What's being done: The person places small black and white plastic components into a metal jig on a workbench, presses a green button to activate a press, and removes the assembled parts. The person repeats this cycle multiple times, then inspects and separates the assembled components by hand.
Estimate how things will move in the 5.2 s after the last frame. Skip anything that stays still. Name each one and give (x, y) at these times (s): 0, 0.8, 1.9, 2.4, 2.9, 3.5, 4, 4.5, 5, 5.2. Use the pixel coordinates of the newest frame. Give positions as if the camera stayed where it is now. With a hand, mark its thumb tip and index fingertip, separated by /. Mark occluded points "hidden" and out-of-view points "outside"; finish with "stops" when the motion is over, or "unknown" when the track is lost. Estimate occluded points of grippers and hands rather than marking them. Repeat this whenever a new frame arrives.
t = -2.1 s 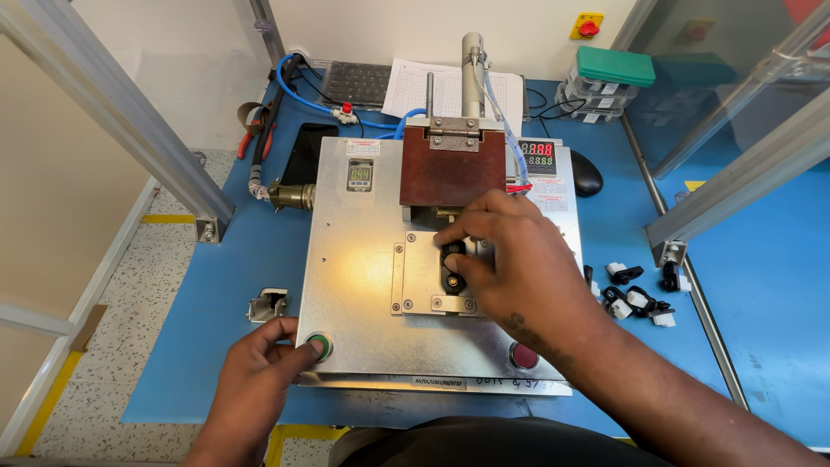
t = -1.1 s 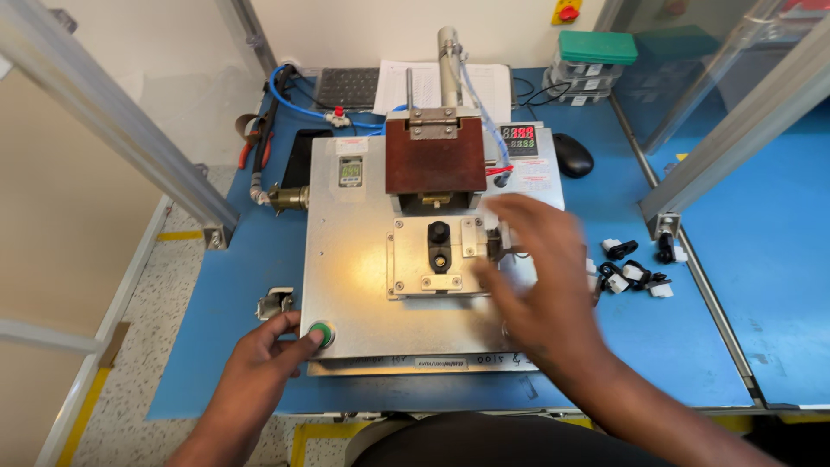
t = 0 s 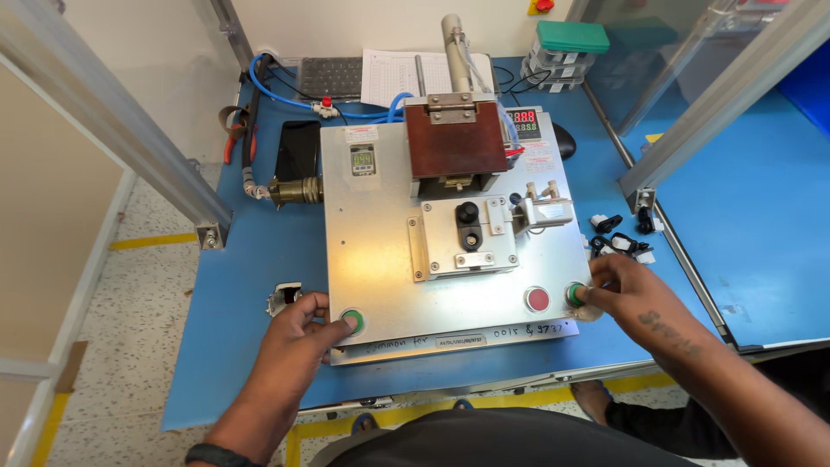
black and white plastic component: (468, 226) (437, 204) (460, 210) (462, 213) (462, 213) (462, 213) (468, 204) (400, 176) (278, 306) (292, 307)
black and white plastic component: hidden hidden hidden hidden hidden (606, 183) (606, 183) (617, 207) (622, 193) (609, 226)
left hand: (355, 323)/(352, 315) (286, 298)/(276, 275) (355, 297)/(333, 282) (359, 279)/(346, 282) (366, 273)/(353, 275) (405, 214)/(384, 176) (507, 171)/(493, 138) (450, 128)/(435, 118) (295, 256)/(295, 251) (339, 268)/(343, 266)
right hand: (567, 285)/(583, 270) (375, 176)/(379, 168) (438, 182)/(443, 174) (544, 247)/(561, 228) (560, 243)/(568, 249) (541, 242)/(541, 216) (544, 242)/(549, 233) (617, 214)/(625, 206) (621, 197)/(633, 188) (608, 228)/(599, 215)

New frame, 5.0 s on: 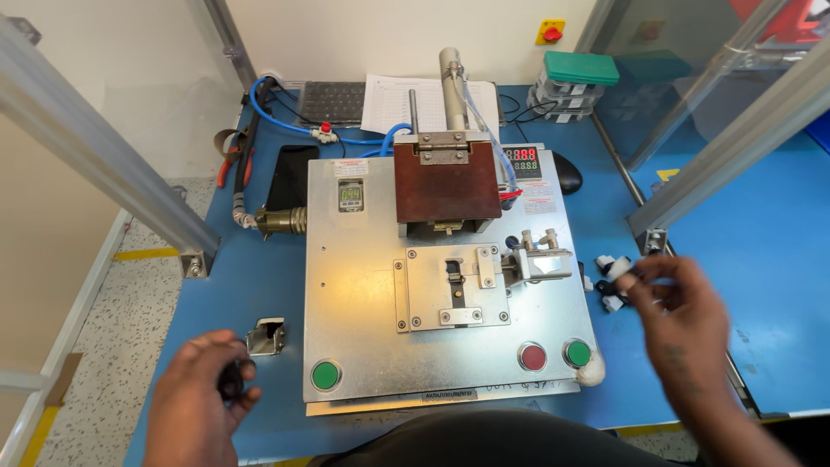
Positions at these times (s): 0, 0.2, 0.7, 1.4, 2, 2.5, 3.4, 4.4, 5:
black and white plastic component: (231, 380) (246, 381) (283, 384) (287, 373) (280, 377) (280, 378) (286, 384) (279, 381) (263, 385)
black and white plastic component: (624, 276) (606, 327) (479, 313) (447, 262) (448, 269) (452, 279) (454, 277) (441, 267) (421, 279)
left hand: (230, 345)/(234, 336) (286, 356)/(293, 350) (334, 380)/(320, 376) (327, 355)/(314, 354) (321, 360)/(309, 363) (323, 367)/(312, 361) (340, 387)/(319, 361) (327, 370)/(304, 346) (297, 380)/(282, 350)
right hand: (622, 285)/(637, 274) (604, 334)/(594, 314) (475, 317)/(486, 300) (424, 256)/(436, 241) (425, 264)/(437, 245) (564, 346)/(571, 339) (461, 284)/(462, 240) (431, 239)/(426, 220) (394, 254)/(394, 240)

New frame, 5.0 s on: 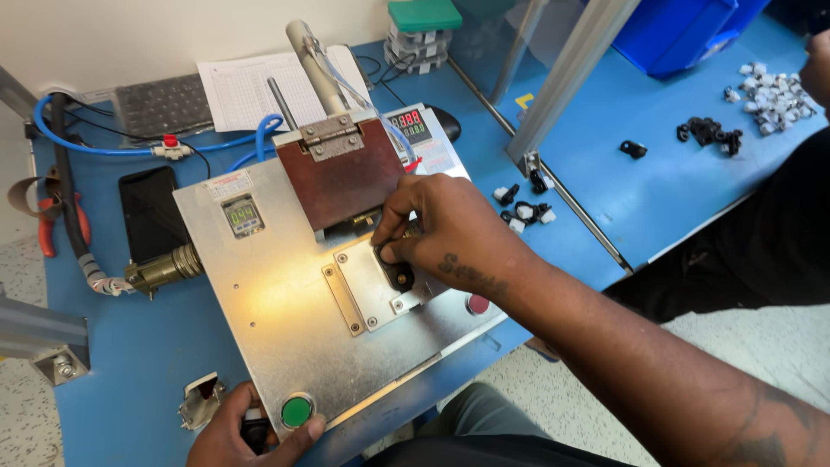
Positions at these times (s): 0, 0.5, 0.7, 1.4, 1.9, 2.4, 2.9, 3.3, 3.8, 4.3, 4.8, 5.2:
black and white plastic component: (255, 431) (266, 420) (265, 413) (338, 370) (277, 368) (211, 367) (268, 391) (275, 387) (278, 388) (262, 401) (245, 414) (251, 407)
black and white plastic component: (396, 266) (392, 255) (392, 255) (392, 255) (399, 232) (247, 340) (279, 368) (269, 373) (270, 373) (236, 366) (270, 384) (283, 377)
black and white plastic component: hidden (503, 206) (503, 206) (528, 196) (533, 173) (419, 240) (419, 241) (419, 241) (419, 241) (424, 234) (422, 236) (418, 241)
left hand: (314, 406)/(277, 388) (304, 387)/(286, 384) (303, 383)/(287, 384) (375, 336)/(340, 332) (452, 227)/(426, 209) (255, 327)/(245, 323) (333, 371)/(311, 364) (334, 368)/(306, 362) (334, 361)/(305, 362) (264, 360)/(252, 354) (290, 373)/(288, 373) (313, 387)/(302, 383)
right hand: (391, 256)/(385, 243) (519, 284)/(524, 281) (525, 265)/(523, 263) (538, 208)/(522, 188) (552, 182)/(529, 163) (399, 243)/(414, 226) (466, 245)/(473, 203) (526, 272)/(520, 265) (522, 262)/(525, 255) (427, 228)/(419, 216) (410, 227)/(414, 215) (410, 235)/(406, 223)

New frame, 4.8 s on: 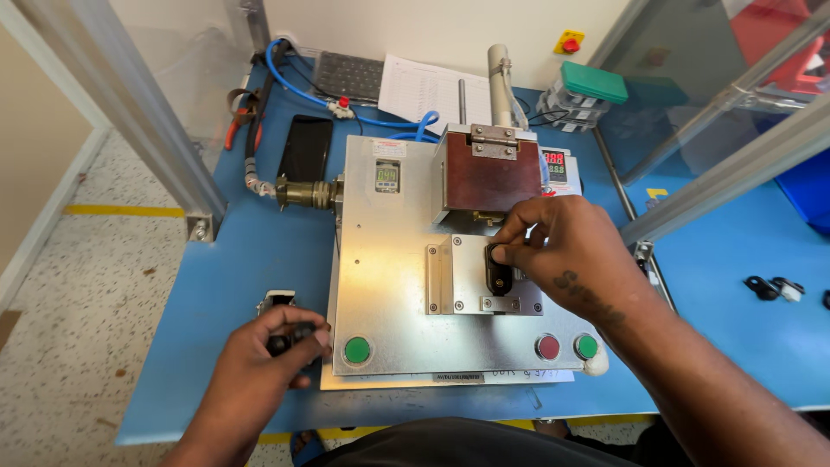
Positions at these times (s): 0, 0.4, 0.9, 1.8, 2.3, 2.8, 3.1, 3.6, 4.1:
black and white plastic component: (278, 345) (285, 341) (296, 340) (302, 331) (452, 260) (332, 305) (269, 328) (301, 340) (303, 337)
black and white plastic component: (302, 336) (315, 336) (313, 339) (289, 326) (430, 254) (338, 299) (289, 323) (311, 335) (305, 334)
black and white plastic component: (498, 269) (492, 272) (491, 271) (491, 271) (486, 266) (384, 226) (307, 318) hidden hidden
black and white plastic component: hidden hidden hidden hidden (635, 262) (503, 275) (495, 268) stops
left hand: (329, 331)/(325, 332) (341, 353)/(332, 346) (355, 349)/(340, 348) (352, 329)/(338, 327) (500, 273)/(482, 238) (399, 221)/(390, 213) (328, 311)/(317, 310) (361, 348)/(337, 337) (362, 348)/(340, 341)
right hand: (494, 253)/(502, 244) (492, 260)/(492, 248) (581, 331)/(594, 326) (608, 322)/(606, 314) (658, 270)/(652, 250) (504, 266)/(510, 256) (479, 255)/(492, 243) (573, 325)/(601, 296) (575, 340)/(583, 341)

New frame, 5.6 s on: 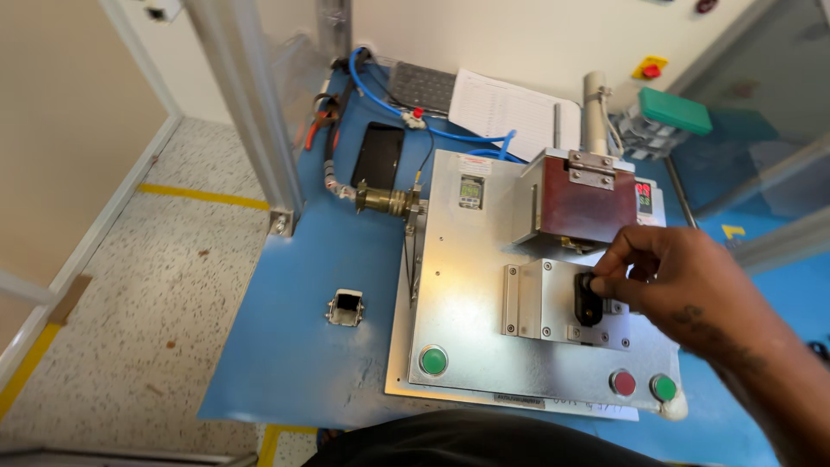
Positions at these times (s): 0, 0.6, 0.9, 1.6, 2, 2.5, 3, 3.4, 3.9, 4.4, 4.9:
black and white plastic component: (589, 298) (570, 301) (570, 301) (570, 301) (570, 301) (586, 278) (369, 333) (384, 348) (367, 349) (375, 360) (382, 361)
black and white plastic component: (665, 337) (665, 337) (665, 337) (665, 337) (667, 338) (639, 306) (587, 300) (583, 305) stops
right hand: (596, 287)/(609, 285) (627, 316)/(644, 317) (654, 387)/(654, 389) (667, 371)/(663, 373) (680, 343)/(685, 339) (679, 316)/(659, 289) (581, 302)/(582, 270) (631, 343)/(660, 298) (652, 389)/(644, 383) (646, 342)/(650, 292) (581, 290)/(581, 280)

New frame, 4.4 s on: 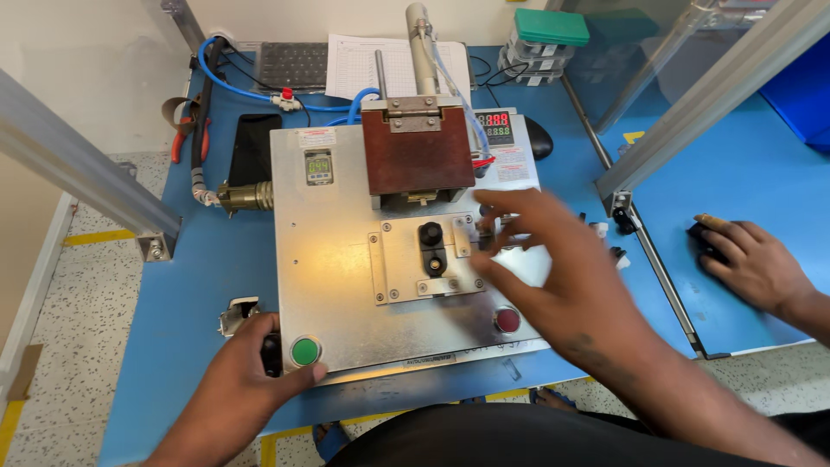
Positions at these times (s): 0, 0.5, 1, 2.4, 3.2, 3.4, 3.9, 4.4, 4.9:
black and white plastic component: (271, 353) (278, 352) (278, 351) (263, 351) (336, 269) (323, 283) (294, 316) (267, 346) (258, 351)
black and white plastic component: (432, 249) (431, 251) (424, 253) (429, 248) (429, 248) (431, 241) (271, 261) (279, 339) (271, 342)
black and white plastic component: hidden hidden hidden (615, 257) (624, 268) (631, 250) (443, 244) (439, 244) (432, 250)
left hand: (332, 360)/(298, 325) (327, 362)/(301, 325) (319, 369)/(300, 310) (313, 343)/(302, 340) (399, 266)/(371, 243) (451, 248)/(427, 218) (284, 245)/(265, 240) (317, 339)/(304, 337) (311, 346)/(297, 347)
right hand: (485, 269)/(486, 219) (420, 234)/(420, 223) (414, 238)/(434, 237) (537, 307)/(550, 308) (613, 261)/(619, 256) (630, 248)/(627, 239) (447, 248)/(443, 221) (443, 250)/(441, 209) (538, 307)/(547, 312)

